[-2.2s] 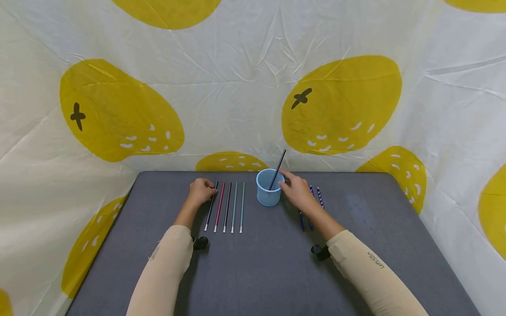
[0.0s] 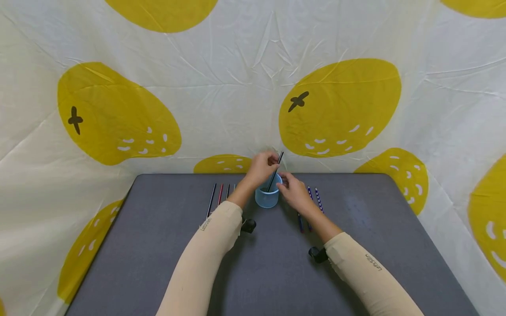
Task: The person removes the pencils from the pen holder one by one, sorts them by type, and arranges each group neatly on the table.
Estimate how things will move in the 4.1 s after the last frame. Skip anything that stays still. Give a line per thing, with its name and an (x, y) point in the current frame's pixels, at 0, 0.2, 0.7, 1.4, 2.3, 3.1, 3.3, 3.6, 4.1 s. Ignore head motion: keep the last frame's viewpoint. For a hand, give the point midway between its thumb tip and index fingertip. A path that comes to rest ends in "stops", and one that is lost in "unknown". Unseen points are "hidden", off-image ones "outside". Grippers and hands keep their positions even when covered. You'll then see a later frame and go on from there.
black striped pencil with white eraser: (274, 176) (273, 176) (271, 164) (231, 158) (198, 200) (200, 207) stops
left hand: (285, 163) (284, 162) (278, 148) (239, 141) (206, 182) (208, 191) stops

